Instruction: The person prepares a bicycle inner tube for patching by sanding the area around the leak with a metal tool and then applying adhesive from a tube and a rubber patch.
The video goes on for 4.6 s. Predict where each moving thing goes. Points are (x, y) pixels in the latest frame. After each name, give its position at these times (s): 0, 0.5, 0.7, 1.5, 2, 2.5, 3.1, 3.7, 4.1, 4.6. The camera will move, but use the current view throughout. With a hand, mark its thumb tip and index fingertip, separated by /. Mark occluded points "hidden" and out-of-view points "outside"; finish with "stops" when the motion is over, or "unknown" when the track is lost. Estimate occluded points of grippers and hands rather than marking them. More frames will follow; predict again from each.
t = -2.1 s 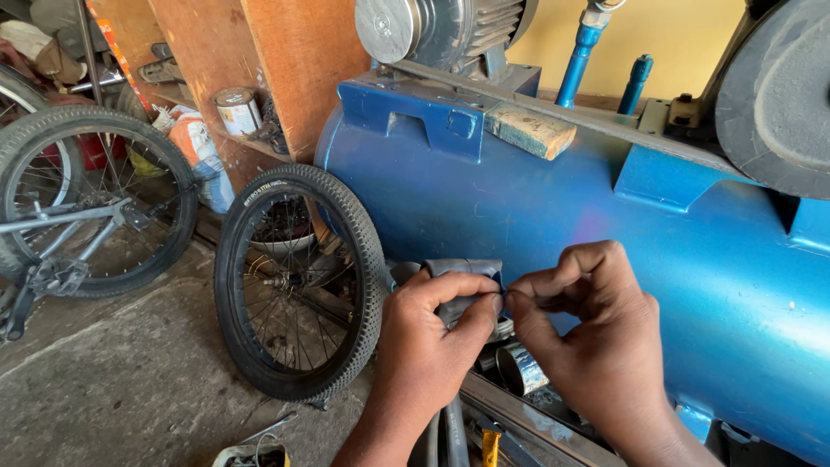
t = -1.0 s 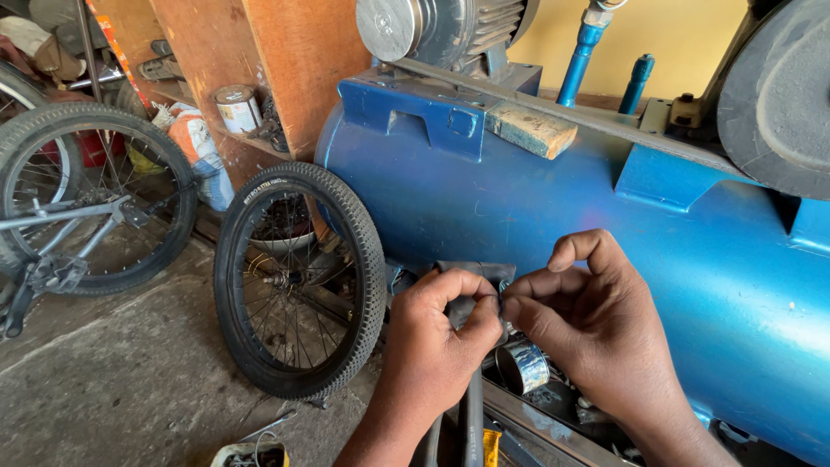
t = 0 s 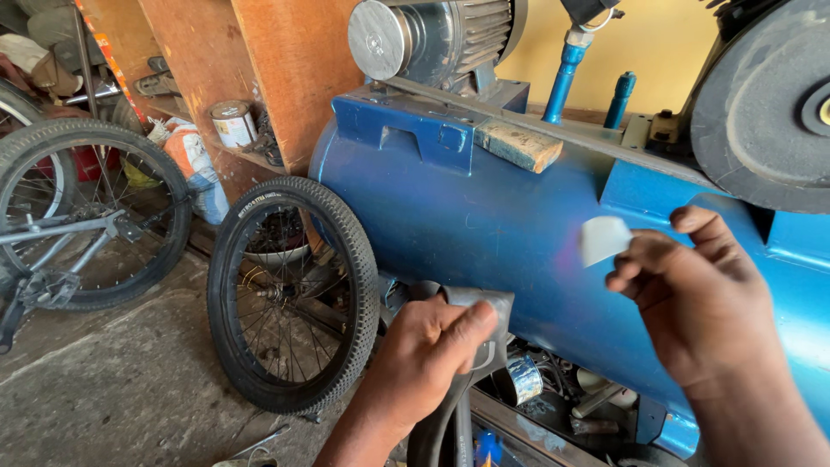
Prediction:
black rubber inner tube: (469, 363) (456, 368) (451, 365) (455, 363) (456, 364) (470, 359) (474, 363) (468, 359) (476, 363) (478, 369)
small rubber patch with silver edge: (604, 241) (475, 302) (469, 314) (546, 260) (477, 295) (520, 271) (473, 303) (462, 300) (483, 304) (481, 306)
left hand: (483, 328)/(485, 342) (458, 294)/(469, 322) (457, 308)/(464, 323) (386, 272)/(420, 261) (393, 274)/(426, 263) (449, 331)/(430, 264) (455, 336)/(437, 266) (460, 307)/(433, 266) (462, 323)/(447, 268) (462, 332)/(439, 264)
right hand: (647, 243)/(680, 225) (492, 330)/(519, 332) (495, 330)/(514, 323) (569, 263)/(565, 265) (506, 309)/(500, 304) (544, 277)/(539, 274) (497, 307)/(490, 303) (509, 297)/(530, 260) (479, 309)/(497, 265) (498, 292)/(490, 288)

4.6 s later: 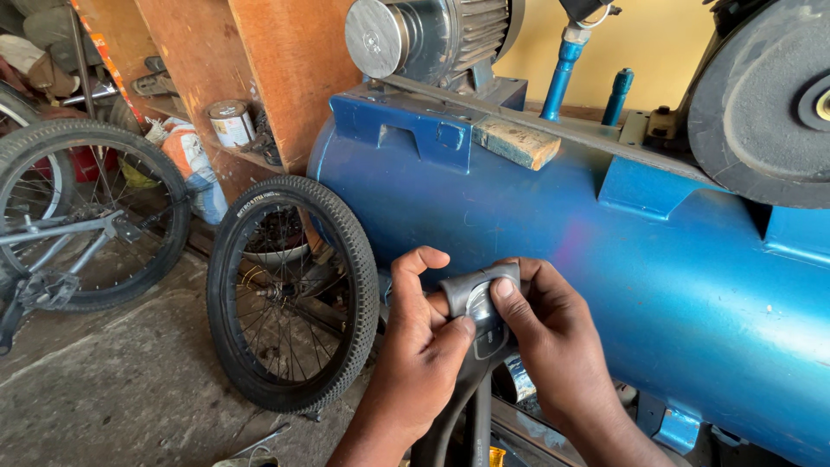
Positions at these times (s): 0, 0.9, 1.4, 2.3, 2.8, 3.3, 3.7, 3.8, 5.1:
black rubber inner tube: (480, 363) (475, 374) (459, 388) (470, 409) (453, 373) (459, 366) (419, 387) (411, 387) (400, 349)
small rubber patch with silver edge: (482, 300) (479, 304) (468, 304) (470, 320) (460, 318) (456, 314) (406, 311) (395, 305) (384, 278)
left hand: (464, 326)/(441, 258) (453, 327)/(429, 260) (405, 284)/(423, 252) (434, 347)/(416, 267) (436, 333)/(428, 305) (438, 328)/(436, 305) (407, 304)/(381, 264) (398, 302)/(368, 254) (379, 277)/(334, 234)
right hand: (500, 285)/(491, 281) (476, 321)/(475, 288) (486, 337)/(488, 289) (485, 340)/(497, 302) (481, 313)/(469, 289) (474, 307)/(472, 305) (499, 272)/(490, 277) (499, 273)/(500, 274) (515, 453)/(515, 430)

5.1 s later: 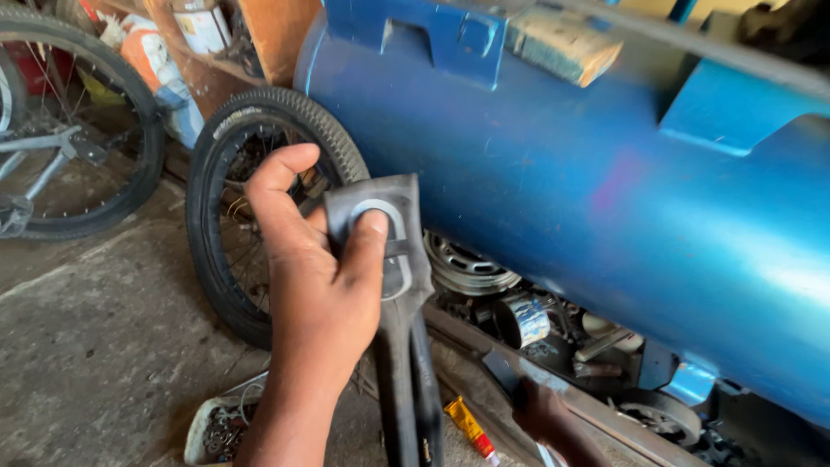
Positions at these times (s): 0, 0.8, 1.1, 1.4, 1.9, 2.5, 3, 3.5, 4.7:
black rubber inner tube: (399, 314) (395, 322) (405, 309) (402, 318) (464, 404) (609, 314) (645, 274) (533, 283) (509, 356)
small rubber patch with silver edge: (379, 219) (378, 226) (391, 221) (382, 218) (485, 243) (696, 159) (681, 157) (557, 160) (512, 202)
steel tire lever rod: hidden (482, 423) (467, 432) (491, 405) (794, 341) hidden outside (799, 292) (712, 275)
left hand: (373, 218)/(307, 154) (369, 222)/(299, 156) (383, 221)/(319, 159) (386, 229)/(295, 134) (485, 283)/(386, 97) (768, 179)/(615, 40) (676, 101)/(625, 81) (526, 174)/(499, 194) (544, 296)/(495, 170)
right hand: (517, 403)/(518, 379) (494, 379)/(502, 341) (464, 426)/(473, 419) (490, 410)/(487, 387) (593, 316)/(577, 281) outside (688, 250)/(707, 135) (617, 238)/(630, 111) (578, 264)/(565, 229)

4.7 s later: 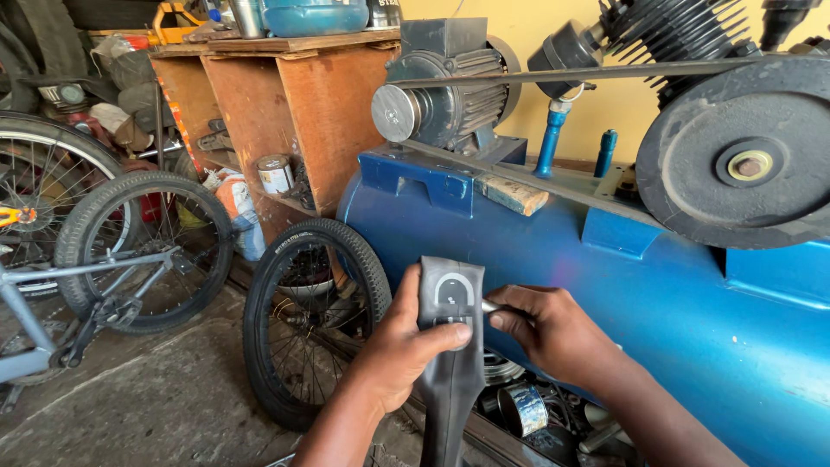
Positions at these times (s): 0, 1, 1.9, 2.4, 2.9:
black rubber inner tube: (453, 363) (438, 357) (396, 340) (384, 337) (393, 343)
small rubber patch with silver edge: (453, 289) (444, 293) (393, 277) (383, 271) (385, 264)
steel tire lever rod: (521, 317) (509, 316) (415, 283) (406, 275) (412, 269)
left hand: (465, 330)/(448, 275) (444, 310)/(442, 280) (402, 288)/(402, 288) (390, 283)/(394, 282) (395, 278)/(392, 265)
right hand: (488, 320)/(484, 304) (482, 317)/(486, 285) outside (518, 430)/(517, 428) (590, 275)/(580, 271)

